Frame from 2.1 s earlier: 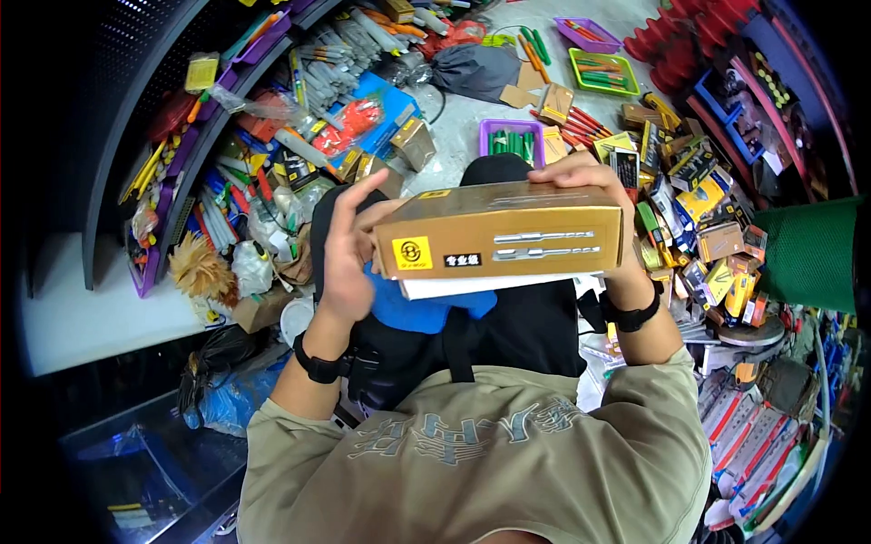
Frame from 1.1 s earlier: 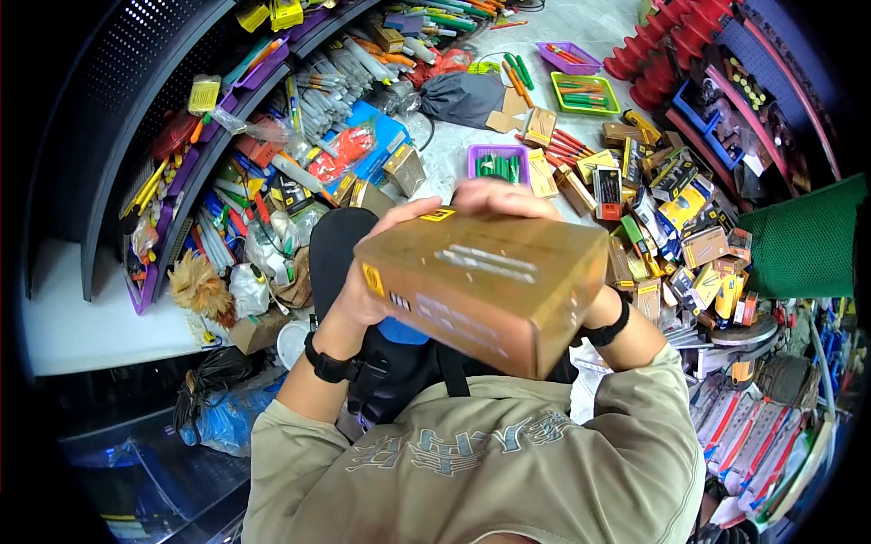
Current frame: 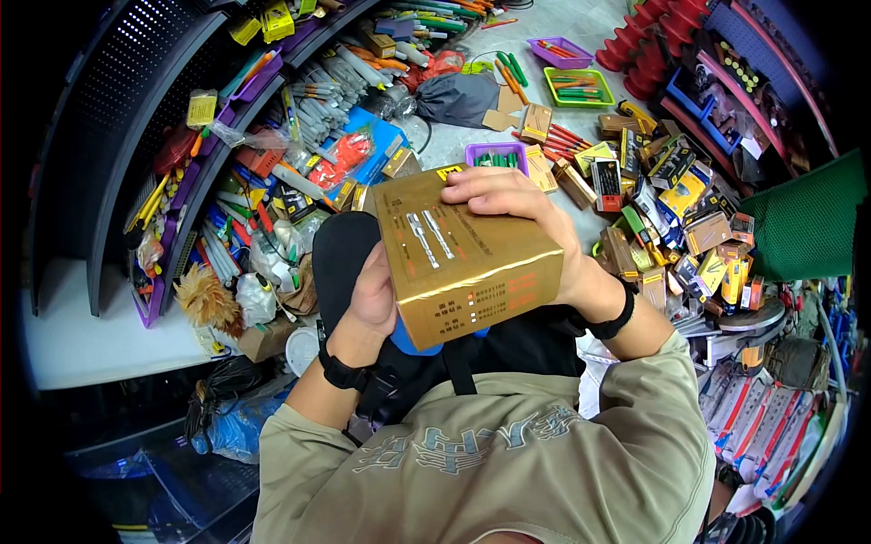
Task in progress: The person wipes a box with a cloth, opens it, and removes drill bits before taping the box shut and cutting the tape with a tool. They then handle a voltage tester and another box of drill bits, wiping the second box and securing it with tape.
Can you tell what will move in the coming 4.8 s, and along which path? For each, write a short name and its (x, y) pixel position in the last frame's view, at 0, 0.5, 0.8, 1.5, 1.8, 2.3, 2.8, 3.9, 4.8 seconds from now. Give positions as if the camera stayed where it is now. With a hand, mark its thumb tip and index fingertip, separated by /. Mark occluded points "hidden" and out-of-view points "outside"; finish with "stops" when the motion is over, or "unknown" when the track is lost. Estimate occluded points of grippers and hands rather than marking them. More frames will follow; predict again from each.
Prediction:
gold cardboard box lid: (463, 256) (463, 243) (521, 258) (555, 231) (540, 267) (540, 267) (540, 267) hidden hidden
white box tray of drill bits: hidden hidden (496, 301) (488, 271) (486, 262) (502, 245) (505, 237) (506, 260) (507, 265)
drill bit in clear plastic tube: hidden hidden hidden hidden (601, 221) (601, 221) (590, 221) (511, 276) (521, 259)
left hand: (396, 245)/(425, 226) (395, 239)/(401, 210) (474, 251)/(456, 196) (466, 234)/(467, 243) (464, 222)/(454, 237) (488, 206)/(464, 220) (482, 219)/(468, 217) (487, 262)/(481, 228) (487, 274)/(482, 234)
right hand: (461, 275)/(471, 200) (510, 266)/(518, 172) (560, 296)/(551, 222) (557, 264)/(570, 230) (547, 269)/(560, 258) (562, 251)/(570, 249) (583, 221)/(584, 224) (524, 291)/(510, 254) (519, 270)/(525, 253)

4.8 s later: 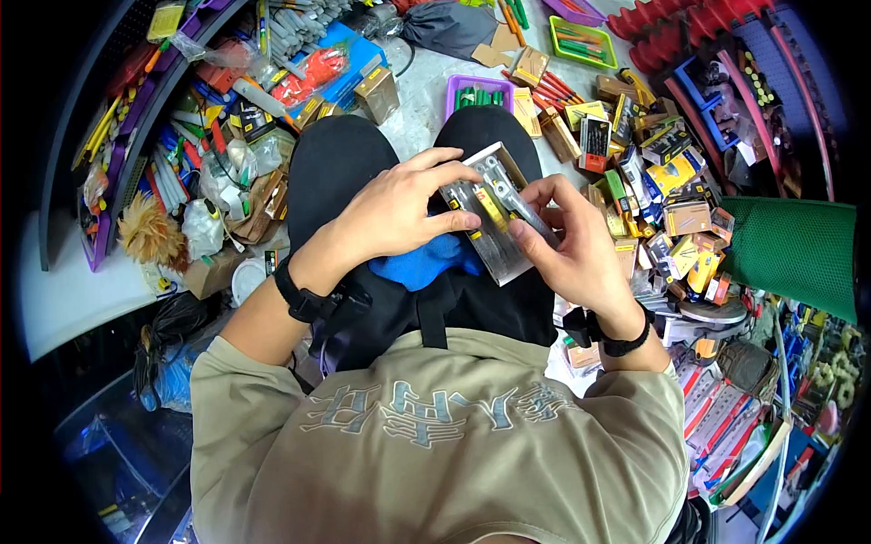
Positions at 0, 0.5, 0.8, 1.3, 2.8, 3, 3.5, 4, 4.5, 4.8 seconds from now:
drill bit in clear plastic tube: (523, 211) (528, 194) (543, 200) (543, 201) (510, 201) hidden hidden hidden hidden hidden
left hand: (472, 220)/(471, 172) (473, 213)/(471, 169) (466, 212)/(467, 174) (456, 197)/(453, 178) (463, 205)/(464, 187) (472, 199)/(456, 178) (476, 207)/(454, 170) (498, 262)/(488, 163) (503, 202)/(469, 152) (482, 191)/(449, 159)
right hand: (516, 223)/(524, 203) (537, 209)/(536, 188) (561, 198)/(543, 184) (565, 200)/(547, 184) (530, 222)/(524, 207) (507, 225)/(517, 205) (502, 228)/(524, 229) (515, 222)/(530, 216) (552, 207)/(551, 197) (529, 208)/(545, 187)

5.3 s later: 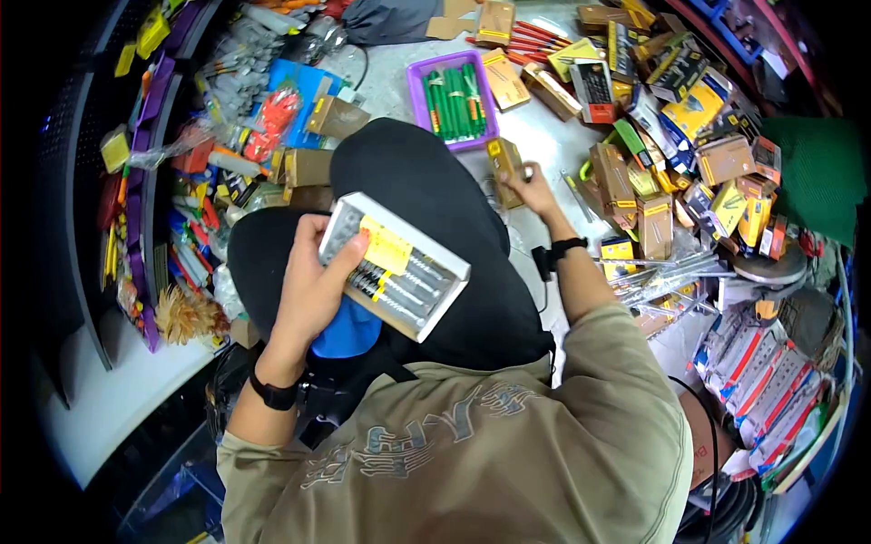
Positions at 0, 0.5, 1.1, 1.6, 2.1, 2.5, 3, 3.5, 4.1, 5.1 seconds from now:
gold cardboard box lid: (506, 171) (400, 254) (399, 304) (416, 286) (433, 264) (448, 257) (519, 289) (366, 248) (295, 268) (280, 322)
white box tray of drill bits: (395, 265) (390, 294) hidden hidden hidden hidden hidden (316, 331) (238, 345) (247, 423)
blue cloth: (346, 330) (346, 330) (346, 330) (346, 330) (350, 334) (291, 323) (433, 252) (398, 206) (231, 281) (399, 423)
left hand: (362, 235)/(345, 228) (354, 243)/(361, 237) (347, 298)/(373, 272) (368, 295)/(383, 276) (345, 349)/(317, 304) (244, 337)/(260, 326) (439, 341)/(475, 317) (240, 362)/(244, 266) (212, 331)/(224, 285) (249, 444)/(222, 412)
right hand: (501, 175)/(521, 164) (429, 324)/(424, 241) (437, 372)/(393, 321) (457, 350)/(424, 291) (461, 341)/(443, 268) (460, 331)/(459, 292) (466, 328)/(514, 247) (466, 272)/(362, 227) (243, 360)/(199, 292) (263, 435)/(240, 395)

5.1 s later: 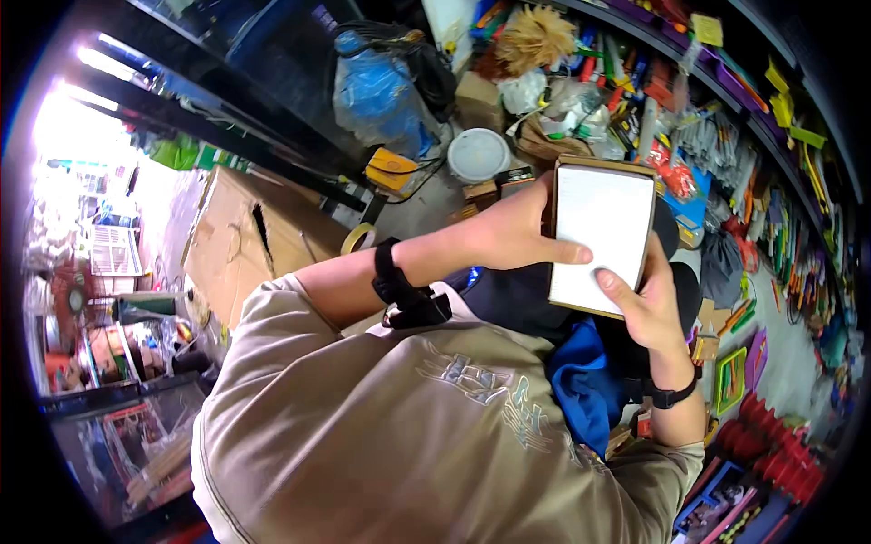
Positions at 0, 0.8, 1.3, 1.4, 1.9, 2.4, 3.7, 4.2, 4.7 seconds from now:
gold cardboard box lid: (600, 231) (606, 230) (604, 236) (599, 234) (599, 227) (599, 227) (590, 234) (572, 216) (567, 245)
white box tray of drill bits: (600, 237) hidden hidden hidden hidden hidden hidden (633, 269) (622, 287)
yellowish tape roll: (358, 241) (355, 245) (360, 245) (359, 230) (582, 353) (641, 345) (648, 329) (666, 331) (663, 326)
left hand: (597, 248)/(598, 182) (346, 243)/(328, 241) (352, 250)/(357, 242) (345, 235)/(355, 229) (531, 365)/(550, 332) (606, 291)/(609, 280) (626, 260)/(646, 234) (607, 266)/(642, 221) (594, 275)/(638, 231)
right hand: (599, 269)/(615, 225) (632, 272)/(615, 235) (613, 291)/(608, 240) (606, 288)/(602, 237) (555, 372)/(584, 338) (608, 359)/(632, 366) (628, 324)/(620, 339) (642, 320)/(631, 326) (638, 296)/(628, 311)

